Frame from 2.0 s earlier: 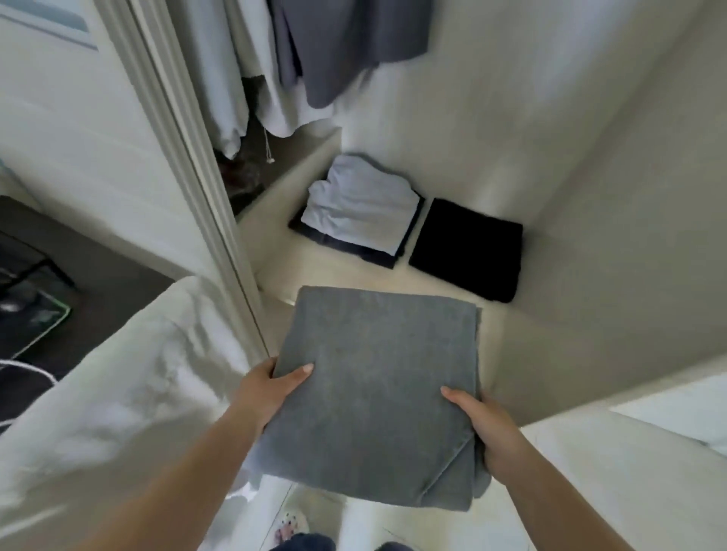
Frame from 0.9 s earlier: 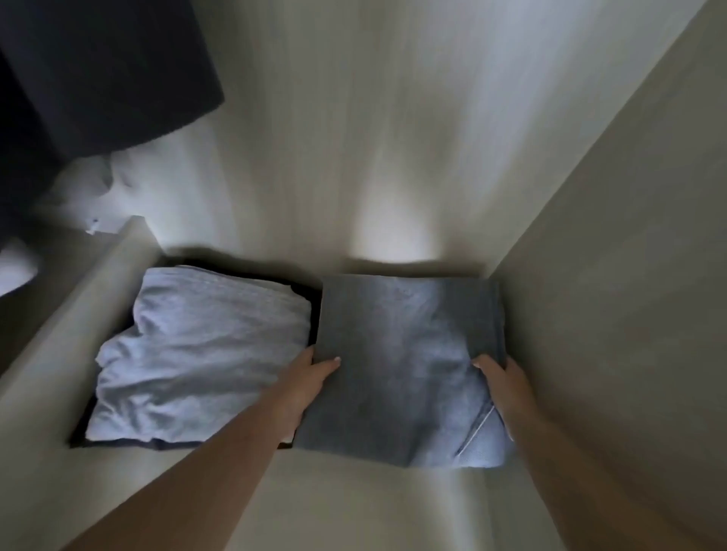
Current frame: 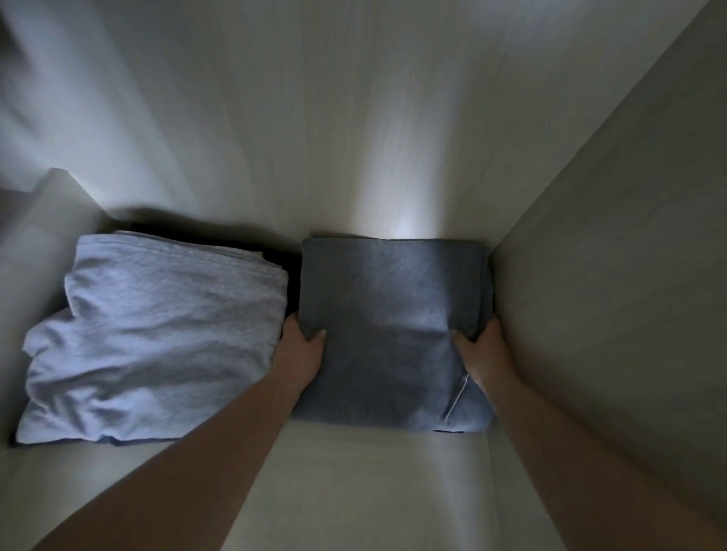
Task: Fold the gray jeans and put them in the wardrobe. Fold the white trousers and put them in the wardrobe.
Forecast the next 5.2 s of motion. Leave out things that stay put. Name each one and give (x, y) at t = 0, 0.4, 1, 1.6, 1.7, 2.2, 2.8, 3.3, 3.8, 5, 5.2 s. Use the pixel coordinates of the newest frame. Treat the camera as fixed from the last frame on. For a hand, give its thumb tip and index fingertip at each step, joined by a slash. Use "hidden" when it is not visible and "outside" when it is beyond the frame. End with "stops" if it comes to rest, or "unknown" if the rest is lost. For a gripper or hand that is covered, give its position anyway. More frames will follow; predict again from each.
left hand: (323, 324)/(305, 307) (251, 388)/(250, 366) unknown
right hand: (449, 330)/(483, 312) (417, 344)/(422, 316) unknown

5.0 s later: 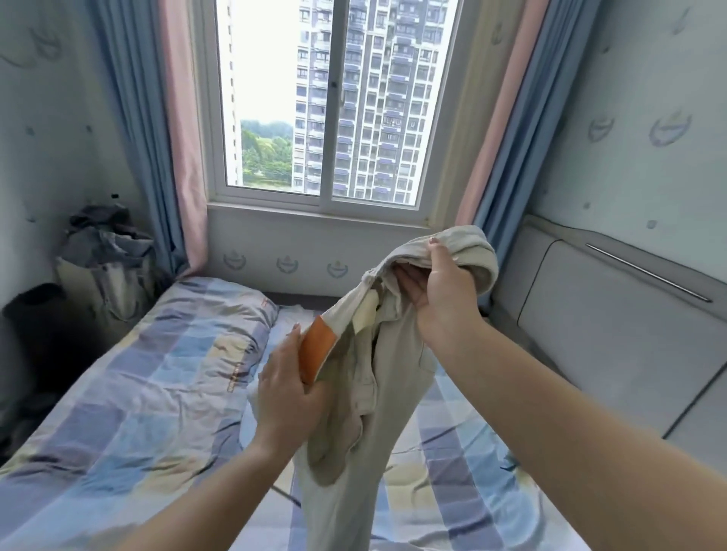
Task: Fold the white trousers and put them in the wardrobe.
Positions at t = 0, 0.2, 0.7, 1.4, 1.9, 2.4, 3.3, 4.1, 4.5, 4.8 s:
white trousers: (358, 409) (373, 394) (385, 336) (362, 289) (333, 271) (403, 217) (377, 333) (196, 451) (171, 490) (176, 502)
left hand: (318, 377)/(298, 329) (269, 352)/(281, 349) (281, 207)/(295, 201) (296, 89)/(286, 103) (192, 66)/(189, 65) (331, 80)/(314, 61) (297, 341)/(281, 332) (2, 465)/outside (27, 470)/(20, 465) (85, 463)/(89, 459)
right hand: (424, 244)/(414, 250) (443, 239)/(433, 245) (471, 208)/(464, 226) (428, 209)/(432, 210) (428, 188)/(430, 190) (509, 106)/(501, 99) (399, 205)/(388, 208) (163, 331)/(151, 332) (147, 421)/(153, 416) (132, 440)/(141, 436)

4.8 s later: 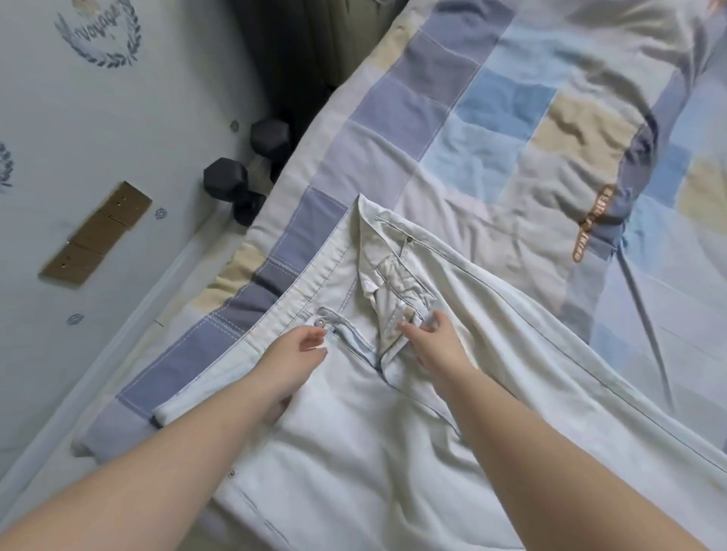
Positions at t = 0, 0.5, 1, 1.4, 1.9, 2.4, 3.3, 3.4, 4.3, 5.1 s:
white trousers: (443, 437) (474, 431) (551, 448) (551, 448) outside (716, 545) outside outside outside (594, 527)
left hand: (323, 349)/(327, 333) (304, 311)/(305, 315) (591, 434)/(582, 424) outside outside outside outside outside outside outside
right hand: (396, 327)/(409, 317) (332, 387)/(326, 354) (678, 507)/(677, 501) outside outside outside outside outside outside outside

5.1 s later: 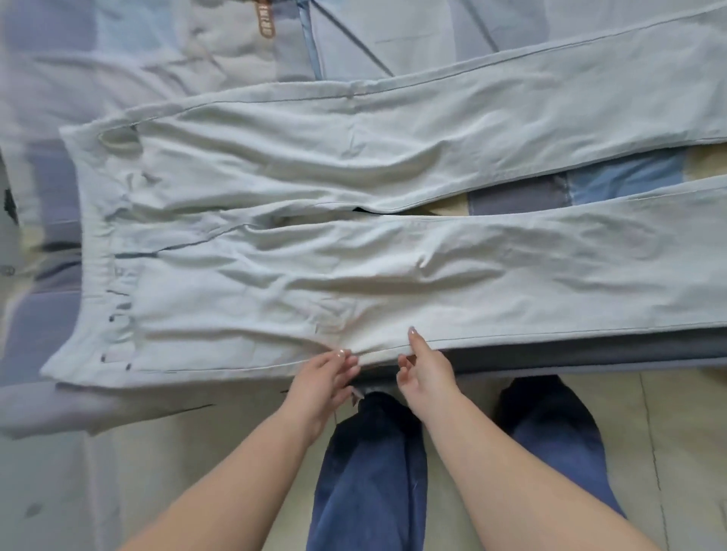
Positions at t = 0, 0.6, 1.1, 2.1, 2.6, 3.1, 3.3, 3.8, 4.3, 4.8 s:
white trousers: (369, 227) (325, 241) (299, 236) (287, 155) (332, 139) (401, 142) (420, 145) (507, 104) (695, 70) (504, 98)
left hand: (344, 355)/(352, 354) (238, 355)/(245, 359) (109, 322)/(111, 338) (138, 121)/(130, 124) (286, 99)/(285, 91) (552, 267)/(546, 265) (613, 292)/(598, 295) (721, 116)/outside outside (614, 155)/(618, 158)
right hand: (404, 331)/(406, 341) (323, 377)/(325, 378) (305, 299)/(309, 313) (267, 50)/(271, 77) (413, 62)/(402, 85) (721, 207)/(693, 193) outside/(699, 219) outside outside outside

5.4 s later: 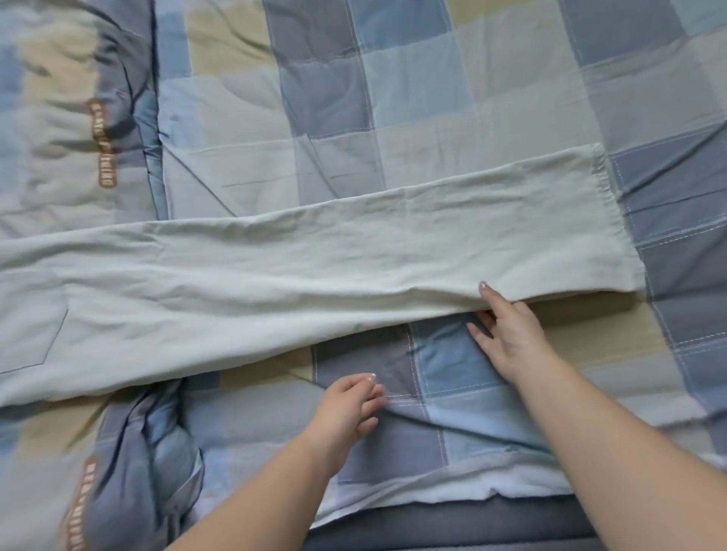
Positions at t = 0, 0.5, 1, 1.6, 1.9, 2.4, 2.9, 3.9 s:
white trousers: (227, 290) (216, 295) (140, 313) (164, 320) (171, 324) (188, 321) (173, 327) outside
left hand: (373, 377)/(377, 378) (157, 411)/(171, 407) (84, 410)/(107, 399) (91, 427)/(101, 416) (54, 435)/(79, 421) (39, 392)/(33, 392) outside/(4, 378) outside
right hand: (476, 284)/(482, 289) (182, 354)/(181, 358) (97, 431)/(86, 416) (59, 417)/(59, 429) (85, 434)/(76, 467) (107, 443)/(108, 476) (112, 444)/(108, 476) outside

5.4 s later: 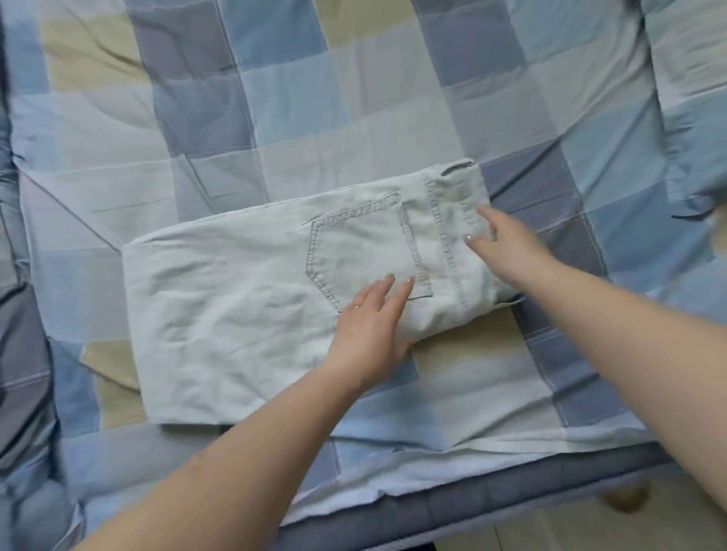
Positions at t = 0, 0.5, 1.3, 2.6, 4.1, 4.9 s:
white trousers: (312, 290) (302, 293) (283, 294) (411, 264) (410, 363) (411, 374)
left hand: (406, 332)/(407, 271) (210, 354)/(194, 320) (129, 325)/(143, 298) (353, 286)/(320, 276) (339, 459)/(329, 458) (404, 362)/(383, 291)
right hand: (462, 236)/(473, 206) (331, 341)/(335, 298) (273, 302)/(303, 271) (498, 279)/(494, 278) (466, 447)/(469, 447) (406, 349)/(410, 311)

